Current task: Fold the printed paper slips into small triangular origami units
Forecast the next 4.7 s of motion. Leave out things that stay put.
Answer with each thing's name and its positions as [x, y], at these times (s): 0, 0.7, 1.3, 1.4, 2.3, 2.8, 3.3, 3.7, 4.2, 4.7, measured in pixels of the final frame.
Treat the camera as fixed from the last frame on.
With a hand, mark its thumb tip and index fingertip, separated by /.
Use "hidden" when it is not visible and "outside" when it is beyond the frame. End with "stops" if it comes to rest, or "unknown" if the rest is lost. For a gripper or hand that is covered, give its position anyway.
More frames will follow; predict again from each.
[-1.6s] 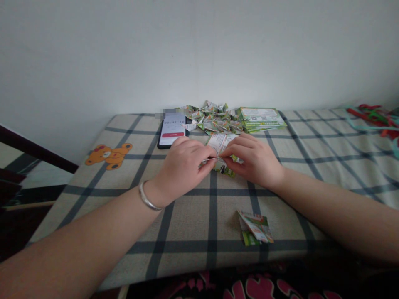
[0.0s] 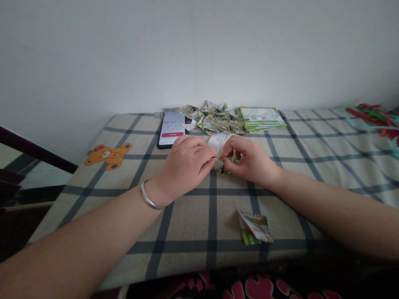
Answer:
left hand: [215, 158]/[213, 159] [213, 156]/[212, 161] [212, 154]/[211, 159] [212, 154]/[211, 159] [207, 154]/[213, 147] [207, 153]/[211, 150] [208, 154]/[212, 149] [210, 156]/[211, 155] [207, 154]/[206, 155] [213, 158]/[210, 160]
right hand: [225, 160]/[228, 163] [225, 161]/[226, 163] [226, 159]/[224, 158] [226, 159]/[224, 158] [227, 146]/[225, 147] [224, 157]/[220, 157] [223, 158]/[217, 156] [223, 158]/[216, 154] [222, 158]/[221, 157] [222, 158]/[222, 159]

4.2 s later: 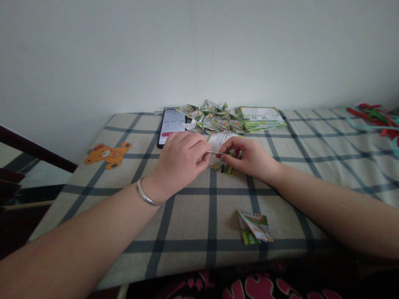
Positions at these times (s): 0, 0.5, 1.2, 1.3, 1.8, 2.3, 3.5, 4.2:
left hand: [207, 153]/[206, 154] [214, 157]/[210, 159] [212, 156]/[210, 157] [212, 155]/[210, 157] [215, 156]/[209, 161] [215, 155]/[211, 161] [213, 154]/[211, 160] [212, 152]/[211, 156]

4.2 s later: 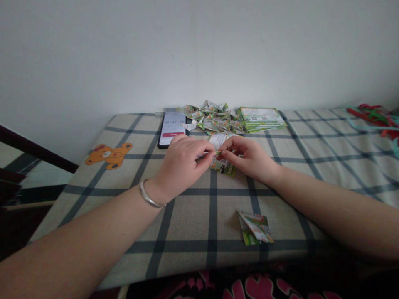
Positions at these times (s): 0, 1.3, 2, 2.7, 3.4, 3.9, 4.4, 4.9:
left hand: [212, 153]/[211, 157] [206, 147]/[215, 139] [215, 156]/[218, 140] [217, 160]/[217, 138] [214, 158]/[219, 138] [212, 158]/[219, 141] [211, 159]/[219, 144] [210, 160]/[221, 149]
right hand: [221, 155]/[221, 156] [221, 152]/[224, 146] [221, 151]/[225, 148] [220, 155]/[220, 147] [223, 154]/[220, 143] [226, 153]/[220, 147] [227, 151]/[221, 148] [229, 153]/[224, 151]

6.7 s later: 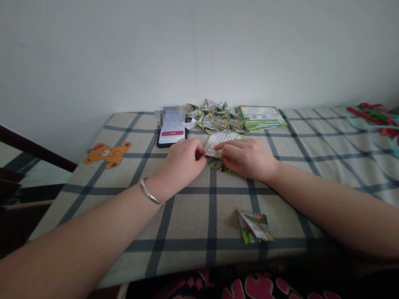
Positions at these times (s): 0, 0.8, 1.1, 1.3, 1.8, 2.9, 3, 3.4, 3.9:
left hand: [202, 156]/[202, 156] [205, 160]/[201, 161] [203, 158]/[199, 161] [202, 157]/[199, 160] [202, 157]/[205, 157] [204, 159]/[206, 161] [204, 159]/[206, 162] [204, 161]/[206, 162] [202, 169]/[209, 165]
right hand: [224, 158]/[219, 155] [227, 157]/[222, 158] [225, 160]/[219, 164] [223, 161]/[218, 165] [224, 163]/[220, 168] [223, 170]/[215, 171] [223, 170]/[215, 172] [223, 171]/[216, 172] [226, 170]/[218, 172]

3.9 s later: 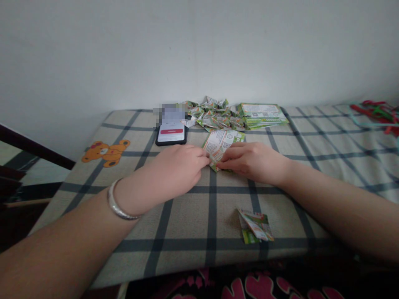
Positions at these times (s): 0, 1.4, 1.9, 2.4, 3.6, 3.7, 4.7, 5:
left hand: [201, 168]/[208, 164] [198, 171]/[212, 169] [198, 168]/[211, 168] [198, 168]/[208, 171] [208, 164]/[204, 160] stops
right hand: [226, 168]/[217, 170] [228, 163]/[216, 156] [231, 162]/[232, 169] [233, 165]/[229, 170] unknown

